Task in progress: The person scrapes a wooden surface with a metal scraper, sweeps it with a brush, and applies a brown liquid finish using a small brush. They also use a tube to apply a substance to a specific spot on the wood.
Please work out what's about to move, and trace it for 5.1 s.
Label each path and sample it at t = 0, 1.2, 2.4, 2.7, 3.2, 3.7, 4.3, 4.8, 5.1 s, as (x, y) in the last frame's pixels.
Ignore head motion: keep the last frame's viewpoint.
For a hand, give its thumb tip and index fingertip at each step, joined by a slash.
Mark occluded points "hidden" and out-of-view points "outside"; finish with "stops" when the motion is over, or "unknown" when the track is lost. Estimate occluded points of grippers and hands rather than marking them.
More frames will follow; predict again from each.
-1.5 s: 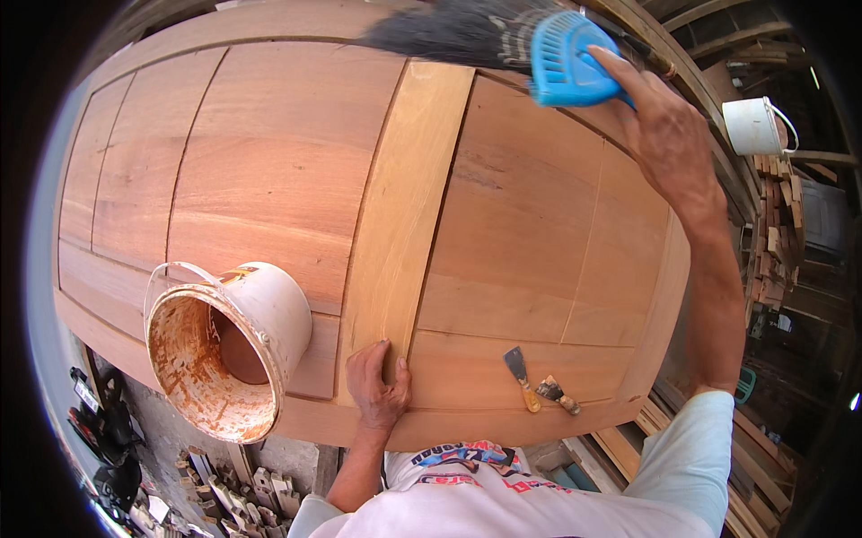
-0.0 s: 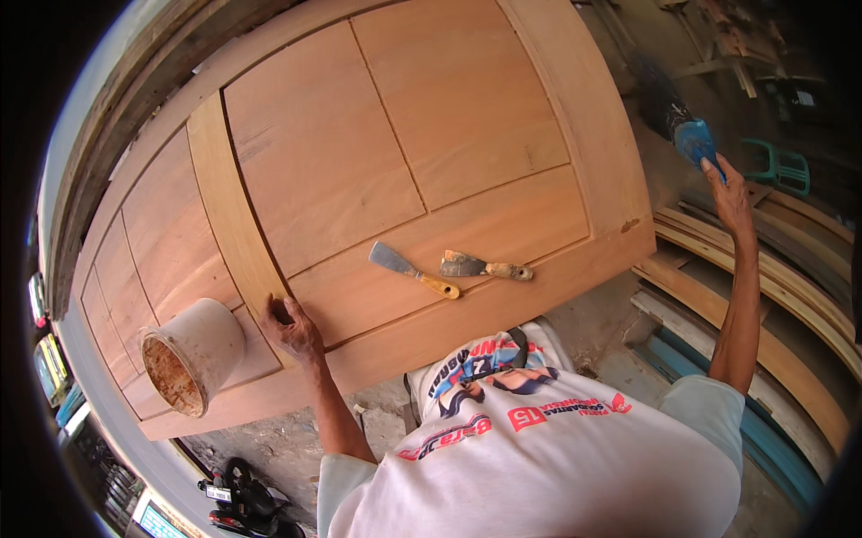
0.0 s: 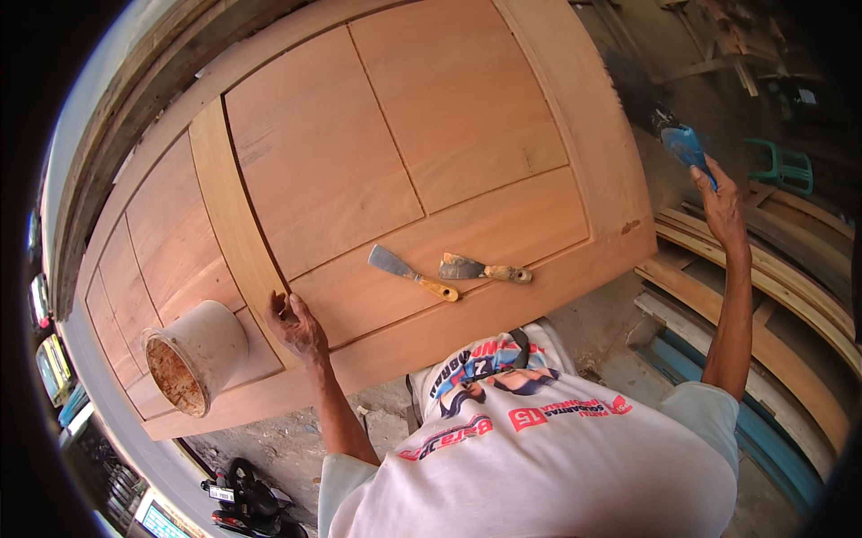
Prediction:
blue broom head with black bristles: (665, 125) (637, 312) (544, 184) (463, 175) (595, 229) (260, 252) (583, 156) (237, 147) (179, 208)
pair of wooden-handled putty knives: (450, 270) (459, 280) (335, 384) (318, 413) (293, 418) (295, 373) (326, 375) (332, 363) (310, 366)
left hand: (299, 294)/(280, 287) (429, 297)/(416, 274) (354, 369)/(343, 375) (332, 398)/(325, 404) (304, 402)/(299, 402) (308, 364)/(301, 361) (340, 370)/(328, 370) (343, 368)/(330, 355) (327, 369)/(316, 353)
right hand: (692, 170)/(695, 158) (685, 325)/(702, 323) (578, 168)/(581, 162) (447, 199)/(464, 188) (646, 217)/(649, 202) (343, 322)/(323, 309) (645, 165)/(634, 164) (215, 217)/(234, 210) (313, 375)/(300, 348)

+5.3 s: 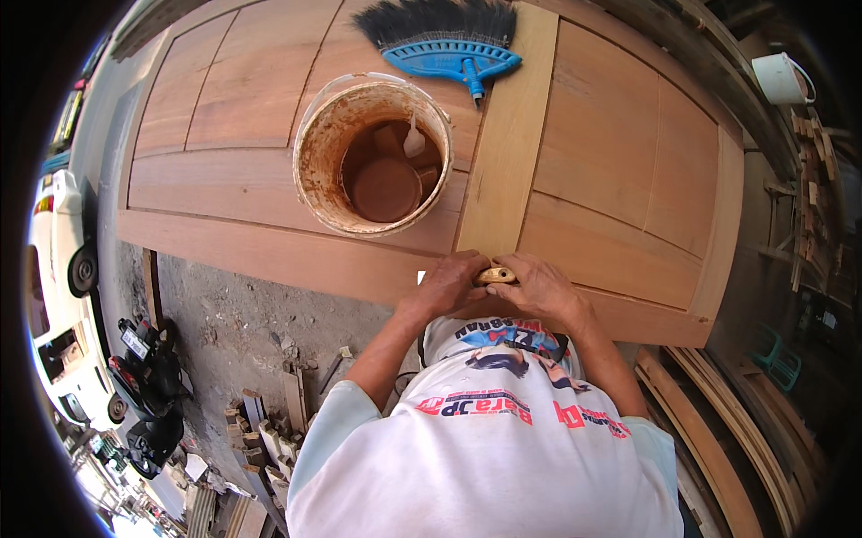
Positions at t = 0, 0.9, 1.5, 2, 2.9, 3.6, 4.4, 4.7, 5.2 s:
pair of wooden-handled putty knives: (485, 276) (625, 314) (671, 327) (687, 318) (713, 289) (696, 220) (739, 98) (728, 44) (721, 37)
white bucket with brown-stained interior: (373, 156) (373, 156) (509, 177) (666, 200) (700, 221) stops
left hand: (485, 292)/(485, 268) (314, 186)/(307, 171) (473, 225)/(462, 195) (651, 220)/(641, 196) (680, 343)/(694, 317) (685, 332)/(684, 313) (681, 325)/(668, 323) (684, 321)/(668, 326) (685, 316)/(670, 324)
right hand: (495, 287)/(497, 260) (632, 336)/(623, 327) (676, 350)/(668, 339) (692, 335)/(683, 327) (721, 305)/(714, 297) (710, 236)/(701, 231) (753, 117)/(748, 105) (740, 57)/(738, 49) (725, 48)/(731, 36)

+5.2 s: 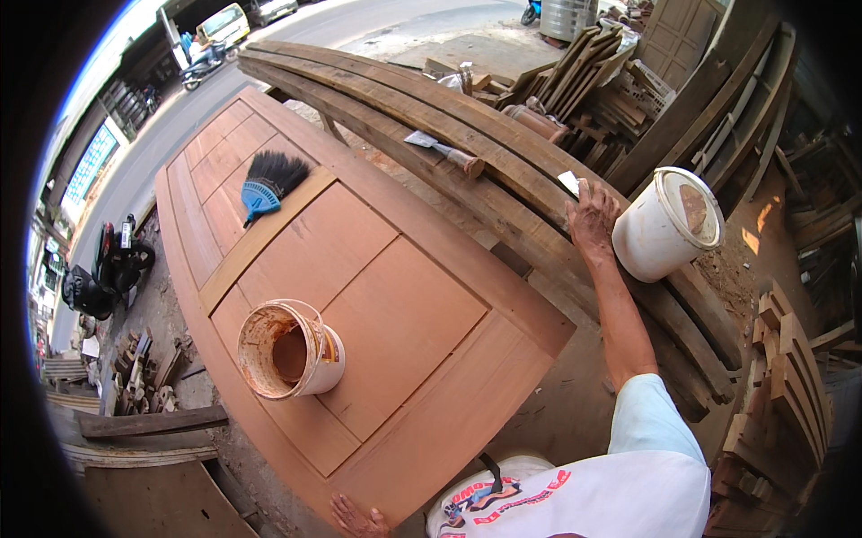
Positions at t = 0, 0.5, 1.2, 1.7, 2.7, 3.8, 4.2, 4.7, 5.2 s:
wide metal chisel scraper with wooden handle: (446, 151) (444, 148) (439, 448) (415, 536) (386, 516) (391, 521) (397, 529) (405, 529) (375, 500)
left hand: (378, 509)/(341, 495) (378, 511)/(345, 498) (375, 511)/(343, 498) outside/(407, 529) outside/(382, 510) outside/(382, 514) outside/(389, 519) outside/(395, 517) (390, 517)/(352, 492)
right hand: (567, 202)/(581, 179) (457, 171)/(464, 151) (463, 472)/(460, 447) outside/(429, 536) (420, 536)/(404, 516) outside/(401, 522) outside/(406, 528) outside/(416, 529) (397, 522)/(385, 504)

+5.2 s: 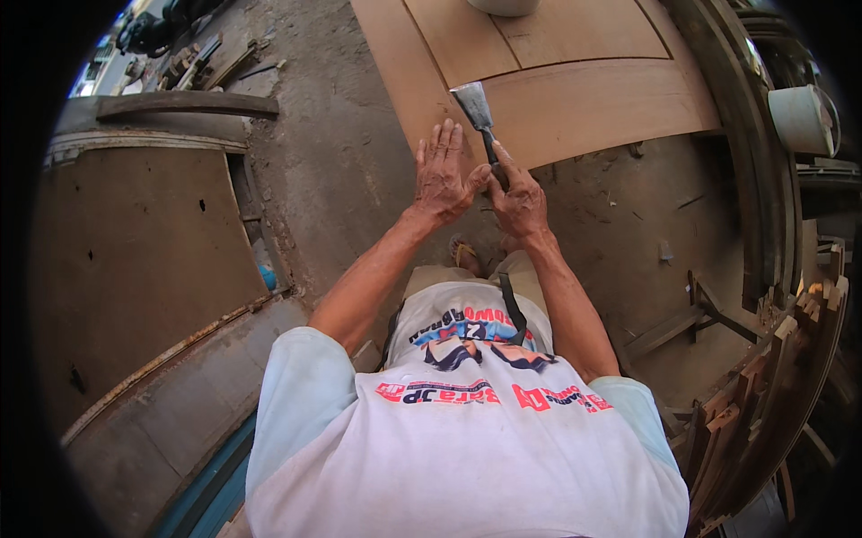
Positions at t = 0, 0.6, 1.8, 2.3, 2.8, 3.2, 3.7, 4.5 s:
wide metal chisel scraper with wooden handle: (486, 139) (562, 203) (659, 148) (563, 105) (553, 88) stops
left hand: (486, 174)/(450, 131) (489, 191)/(475, 150) (471, 194)/(451, 150) (461, 199)/(441, 151) (484, 197)/(448, 157) (481, 170)/(432, 154) (490, 166)/(442, 152) (508, 177)/(458, 159)
right hand: (490, 185)/(497, 146) (550, 243)/(568, 214) (639, 169)/(660, 155) (570, 149)/(575, 116) (569, 115)/(573, 95) (656, 89)/(656, 79) (662, 85)/(659, 76) (630, 109)/(635, 87)

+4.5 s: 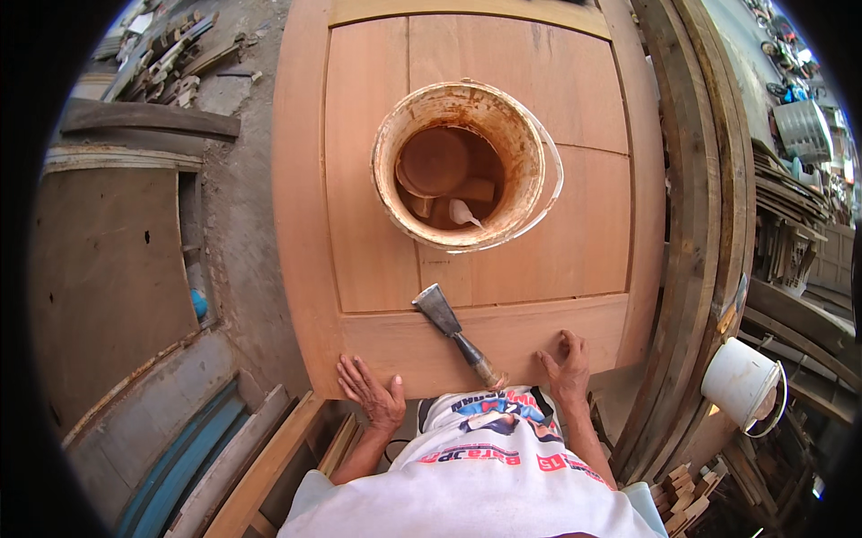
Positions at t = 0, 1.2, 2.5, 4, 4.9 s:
small white glue bottle with nozzle: (462, 213) (446, 180) (588, 352) stops
left hand: (396, 378)/(355, 357) (392, 365)/(350, 352) (358, 342)/(330, 331) (359, 346)/(332, 334) unknown
right hand: (544, 350)/(565, 327) (468, 193)/(448, 194) (603, 375)/(600, 372) stops

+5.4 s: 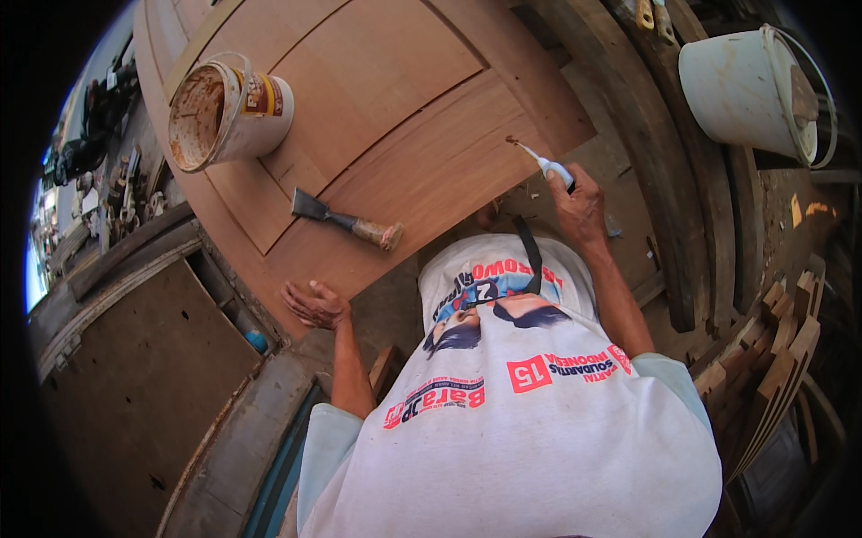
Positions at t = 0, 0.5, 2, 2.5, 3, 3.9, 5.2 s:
small white glue bottle with nozzle: (554, 171) (557, 172) (546, 167) (552, 168) (561, 167) (213, 84) (249, 87)
right hand: (551, 172)/(559, 183) (555, 173)/(561, 181) (544, 170)/(555, 178) (549, 169)/(558, 178) (560, 168)/(558, 177) (221, 81)/(229, 66) (368, 244)/(345, 212)

